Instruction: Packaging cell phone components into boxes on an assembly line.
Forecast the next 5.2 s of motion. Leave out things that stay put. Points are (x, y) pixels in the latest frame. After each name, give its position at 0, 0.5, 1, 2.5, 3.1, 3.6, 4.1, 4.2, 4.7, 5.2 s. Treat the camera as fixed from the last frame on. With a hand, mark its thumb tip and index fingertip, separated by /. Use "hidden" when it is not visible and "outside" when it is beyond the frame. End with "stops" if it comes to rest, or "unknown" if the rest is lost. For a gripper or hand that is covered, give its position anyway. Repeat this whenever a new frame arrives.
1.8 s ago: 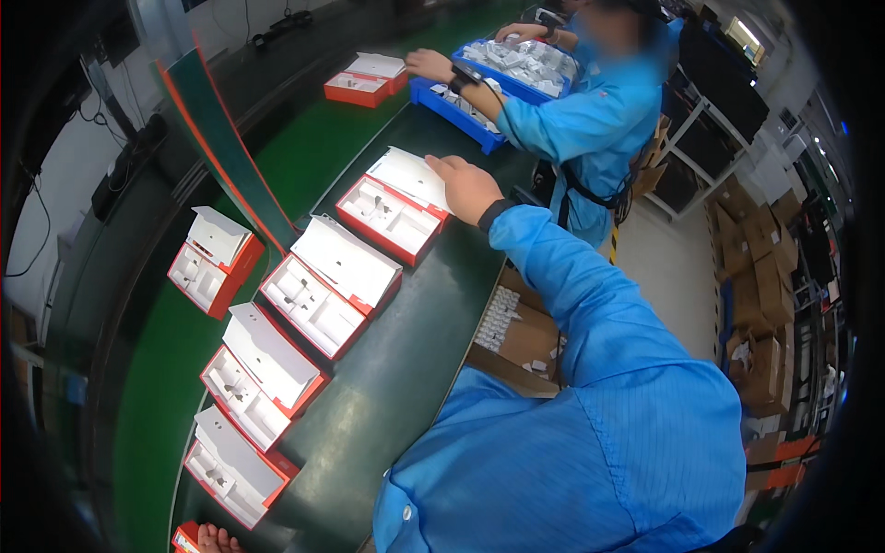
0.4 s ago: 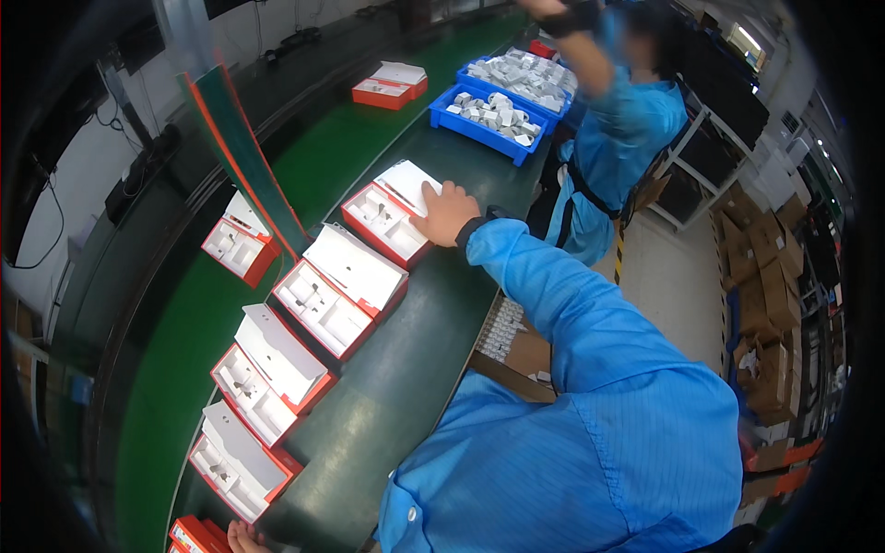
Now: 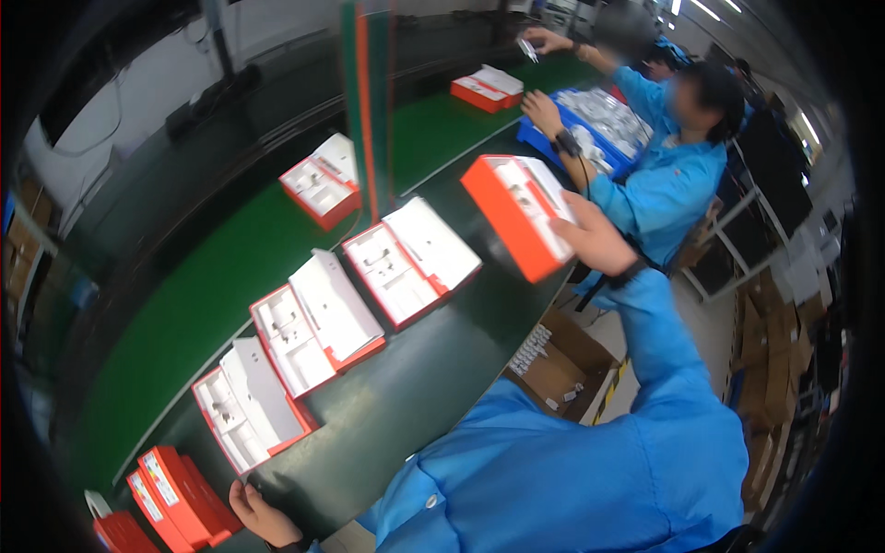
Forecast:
open orange phone box with lid and white insert: (523, 214) (214, 229) (230, 237) (262, 220) stops
open orange phone box with lid and white insert: (412, 260) (412, 260) (412, 260) (394, 264) (391, 263) (392, 265) (393, 264) (409, 264) (162, 271) (173, 280)
left hand: (244, 489)/(236, 479) (283, 487)/(271, 481) (290, 489)/(280, 484) (281, 490)/(273, 484) (279, 489)/(271, 484) (279, 490)/(271, 484) (280, 490)/(273, 485) (284, 490)/(276, 484) (294, 509)/(278, 501) (286, 518)/(268, 512)
right hand: (554, 223)/(561, 195) (236, 226)/(254, 177) (242, 233)/(260, 205) (431, 253)/(433, 215) (432, 255)/(428, 224) (413, 279)/(425, 244) (421, 267)/(431, 229) (443, 263)/(451, 220) (205, 226)/(211, 153) (184, 271)/(191, 247)

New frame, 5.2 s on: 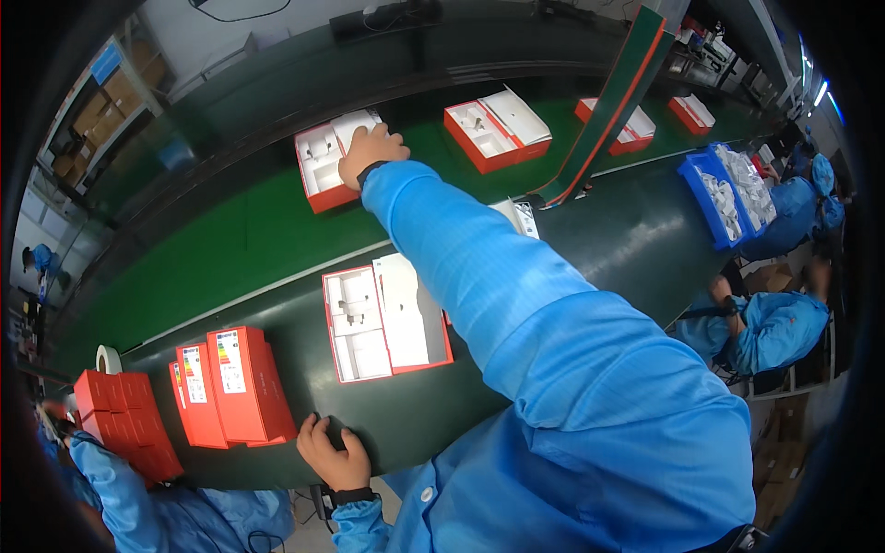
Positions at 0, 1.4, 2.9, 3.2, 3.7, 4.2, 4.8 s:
open orange phone box with lid and white insert: (339, 159) (562, 158) stops
open orange phone box with lid and white insert: (517, 218) (476, 262) stops
right hand: (354, 155)/(369, 137) (516, 265)/(513, 231) (499, 252)/(519, 232) (513, 236)/(522, 240) (520, 229)/(522, 241) (509, 258)/(511, 229) (480, 281)/(507, 241)

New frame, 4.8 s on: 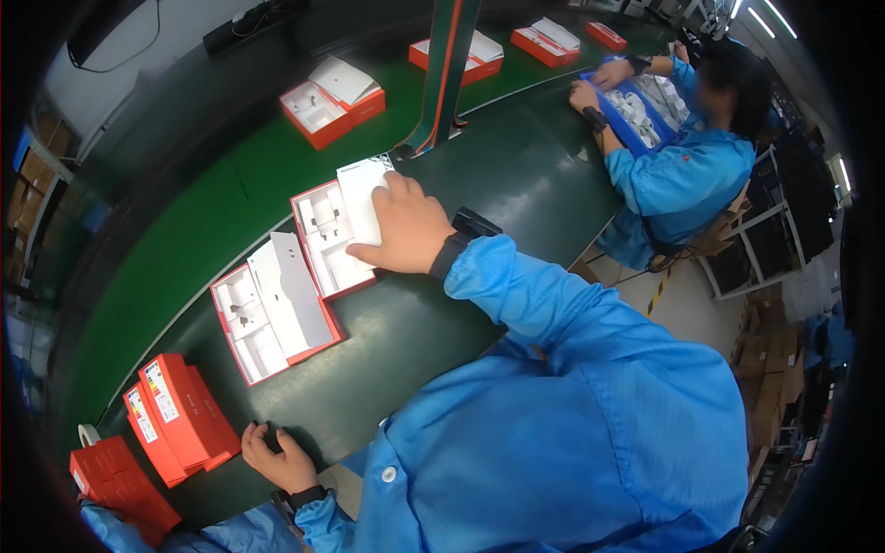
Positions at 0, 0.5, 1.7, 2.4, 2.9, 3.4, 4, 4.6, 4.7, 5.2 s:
open orange phone box with lid and white insert: (348, 225) (345, 229) (368, 218) (243, 142) (247, 136) (341, 79) stops
left hand: (277, 437)/(264, 430) (276, 434)/(264, 427) (281, 436)/(269, 430) (289, 436)/(275, 431) (286, 432)/(274, 431) (275, 431)/(267, 428) (336, 333)/(293, 296) (335, 338)/(300, 300) (330, 331)/(296, 299) (325, 318)/(279, 297)
right hand: (362, 246)/(384, 197) (368, 246)/(386, 201) (400, 221)/(411, 178) (252, 144)/(272, 118) (260, 119)/(280, 83) (303, 149)/(299, 128) (372, 199)/(363, 167) (392, 218)/(385, 195) (393, 221)/(385, 198) (392, 241)/(379, 213)

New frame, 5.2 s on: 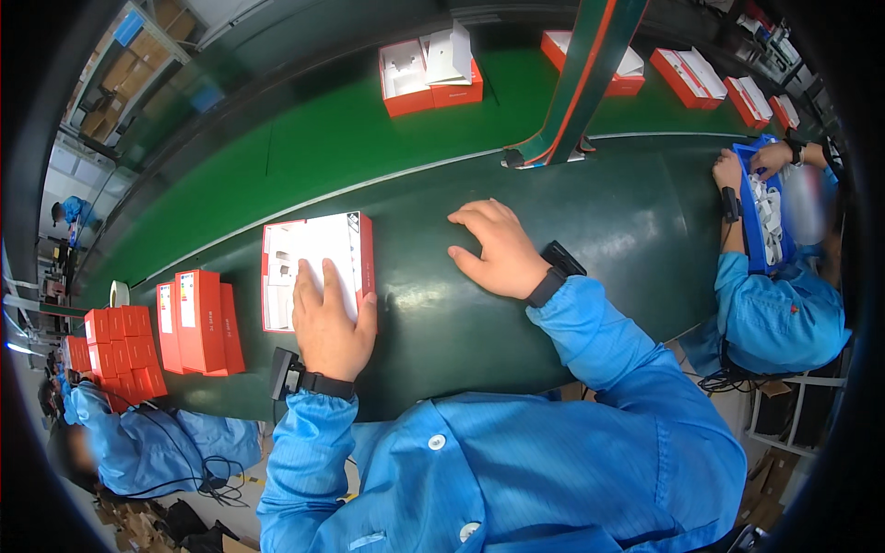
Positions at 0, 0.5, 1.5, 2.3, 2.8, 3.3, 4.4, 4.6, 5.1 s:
open orange phone box with lid and white insert: (318, 272) (307, 232) (268, 121) (296, 96) stops
orange phone box base with white tray: (232, 329) (232, 329) hidden (214, 317) (292, 366) (304, 371) (267, 358) (281, 358) (318, 346)
orange WAVE 7C box lid: hidden hidden hidden (208, 319) (280, 377) (292, 381) (382, 272) (407, 263) (402, 272)
white cardboard insert: hidden hidden hidden hidden hidden hidden (271, 345) (286, 350) (336, 321)
left hand: (360, 300)/(323, 263) (340, 258)/(307, 218) (291, 111)/(259, 98) (219, 325)/(192, 305) (274, 395)/(263, 338) (278, 402)/(281, 352) (235, 381)/(255, 339) (243, 380)/(265, 344) (278, 355)/(310, 323)
right hand: (459, 251)/(456, 217) (456, 255)/(456, 220) (427, 275)/(425, 229) (430, 258)/(428, 224) (298, 407)/(296, 314) (300, 403)/(315, 317) (384, 281)/(408, 209) (406, 285)/(414, 223) (390, 347)/(367, 317)

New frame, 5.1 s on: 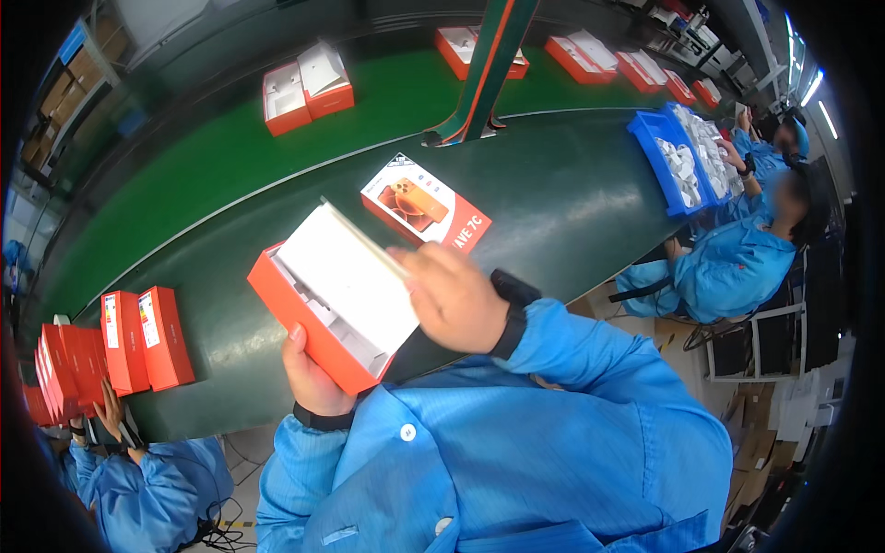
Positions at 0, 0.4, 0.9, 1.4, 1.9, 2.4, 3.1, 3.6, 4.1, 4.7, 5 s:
orange phone box base with white tray: (326, 315) (344, 274) (340, 277) (323, 289) (212, 217) (155, 168) (155, 152) stops
orange WAVE 7C box lid: (425, 207) (425, 207) (389, 233) (370, 241) (246, 175) (185, 138) (190, 149) stops
white cardboard insert: (351, 276) (407, 209) (388, 219) (372, 225) (251, 160) (186, 125) (187, 117) stops
orange phone box base with white tray: (166, 337) (166, 337) (166, 337) (166, 337) (166, 337) (166, 337) (166, 337) (189, 379) (257, 388) (240, 428) (234, 421)
orange WAVE 7C box lid: (170, 337) (170, 337) (170, 337) (170, 337) (170, 337) (170, 337) (170, 337) (195, 377) (267, 384) (250, 409) (257, 404)
left hand: (290, 326)/(317, 289) (305, 280)/(326, 257) (306, 308)/(290, 265) (342, 384)/(296, 321) (236, 457)/(233, 450) (224, 451)/(213, 440) (221, 447)/(212, 436) (215, 440)/(209, 421) (276, 422)/(266, 376) (281, 421)/(247, 351) (243, 410)/(253, 368)
right hand: (416, 285)/(394, 256) (458, 226)/(430, 198) (405, 291)/(411, 221) (385, 302)/(395, 228) (247, 213)/(261, 163) (163, 165)/(190, 134) (152, 270)/(146, 222) (208, 321)/(215, 296) (291, 326)/(299, 289) (298, 374)/(281, 333) (296, 358)/(297, 300)

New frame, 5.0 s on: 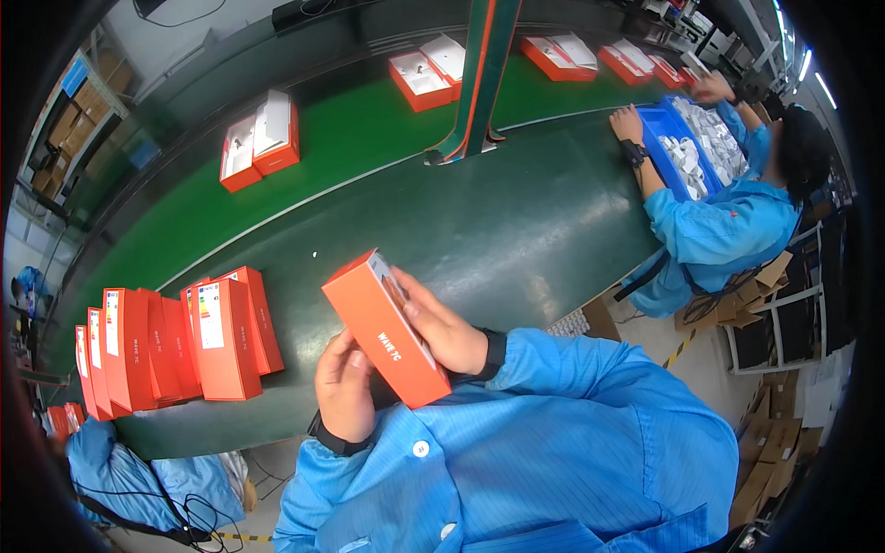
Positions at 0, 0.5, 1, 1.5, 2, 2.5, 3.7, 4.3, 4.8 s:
orange phone box base with white tray: (379, 335) (374, 343) (349, 327) (316, 334) (340, 330) (348, 305) (355, 296) (356, 302) (365, 304)
orange WAVE 7C box lid: (389, 328) (381, 336) (372, 316) (425, 226) (444, 225) stops
white cardboard insert: hidden hidden hidden (326, 320) (365, 311) (498, 216) (443, 276) (460, 187) (439, 214)
left hand: (352, 354)/(357, 323) (361, 373)/(367, 336) (342, 355)/(339, 310) (283, 358)/(304, 316) (306, 356)/(333, 312) (301, 322)/(323, 290) (310, 306)/(334, 281) (312, 313)/(336, 289) (330, 322)/(339, 303)
right hand: (403, 305)/(393, 270) (392, 361)/(388, 281) (382, 311)/(373, 256) (429, 247)/(439, 192) (391, 306)/(389, 293) (507, 202)/(503, 181) (459, 305)/(464, 257) (465, 232)/(476, 179) (450, 255)/(453, 210)

